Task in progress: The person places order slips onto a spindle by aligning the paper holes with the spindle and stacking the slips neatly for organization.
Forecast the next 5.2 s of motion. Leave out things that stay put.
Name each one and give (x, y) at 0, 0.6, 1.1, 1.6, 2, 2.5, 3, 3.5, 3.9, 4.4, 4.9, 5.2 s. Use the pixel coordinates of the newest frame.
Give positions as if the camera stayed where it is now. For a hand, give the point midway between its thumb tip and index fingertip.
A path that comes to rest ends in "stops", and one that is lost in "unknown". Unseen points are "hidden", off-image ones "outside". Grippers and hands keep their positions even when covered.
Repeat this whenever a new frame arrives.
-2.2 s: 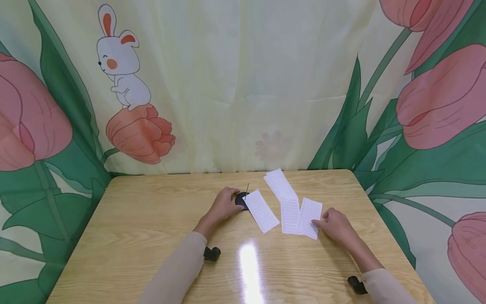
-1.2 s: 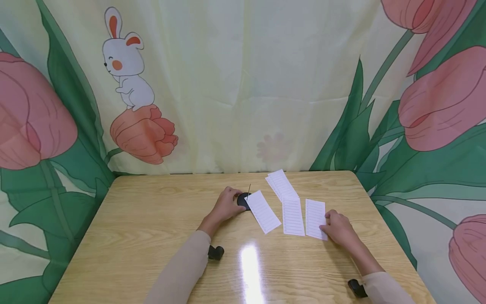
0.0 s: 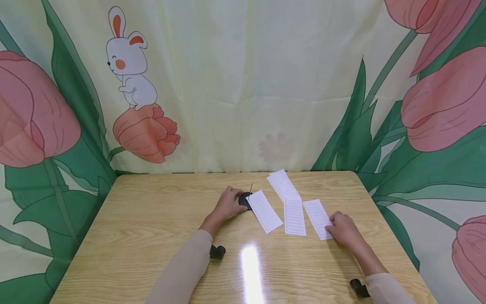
white lined order slip: (318, 220) (321, 218) (321, 213) (321, 202) (318, 196) (311, 186) (302, 183) (290, 182) (280, 183) (275, 184) stops
left hand: (248, 201) (248, 201) (249, 201) (248, 201) (248, 201) (248, 201) (248, 197) (245, 185) (248, 176) (255, 176) stops
right hand: (333, 225) (334, 225) (336, 218) (337, 207) (334, 198) (327, 188) (318, 185) (306, 184) (297, 185) (290, 186) stops

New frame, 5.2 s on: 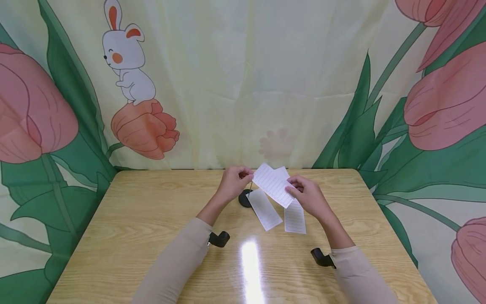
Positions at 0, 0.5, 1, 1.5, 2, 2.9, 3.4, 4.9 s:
white lined order slip: (275, 185) (275, 186) (274, 188) (273, 189) (272, 192) (267, 201) (265, 204) (265, 208)
left hand: (256, 176) (255, 178) (255, 179) (254, 180) (255, 180) (254, 186) (253, 190) (252, 194)
right hand: (289, 187) (289, 188) (288, 190) (287, 191) (286, 194) (282, 205) (280, 209) (279, 213)

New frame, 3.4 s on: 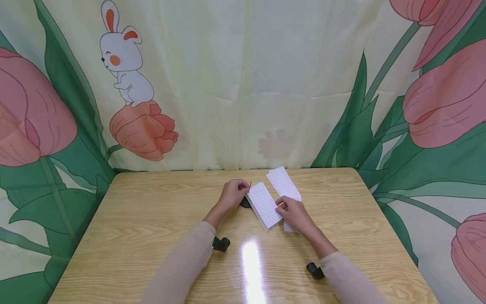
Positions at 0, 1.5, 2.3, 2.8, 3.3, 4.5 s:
white lined order slip: (288, 226) (288, 226) (288, 226) (292, 214) stops
right hand: (279, 208) (278, 212) (296, 211) (304, 217) (306, 220) (311, 220)

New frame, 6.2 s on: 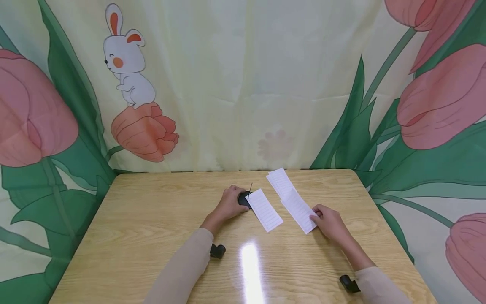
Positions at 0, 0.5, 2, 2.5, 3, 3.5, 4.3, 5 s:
white lined order slip: (300, 211) (305, 205) (294, 187) (288, 183) (279, 181) (275, 180) (274, 184) (274, 186)
right hand: (315, 216) (321, 211) (311, 190) (305, 186) (297, 183) (291, 183) (290, 186) (289, 187)

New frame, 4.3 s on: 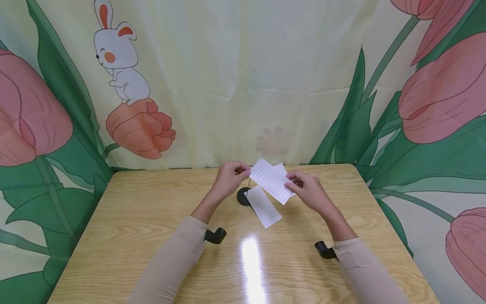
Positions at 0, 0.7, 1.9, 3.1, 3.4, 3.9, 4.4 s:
right hand: (288, 183) (288, 184) (288, 186) (287, 186) (286, 187) (287, 189) (285, 193)

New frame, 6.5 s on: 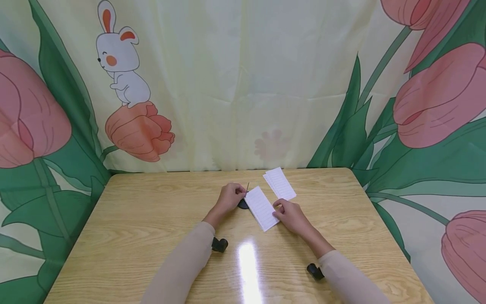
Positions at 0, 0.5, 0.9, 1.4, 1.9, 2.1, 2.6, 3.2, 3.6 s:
right hand: (276, 211) (276, 212) (277, 213) (278, 213) (288, 203) (293, 197) (294, 189) stops

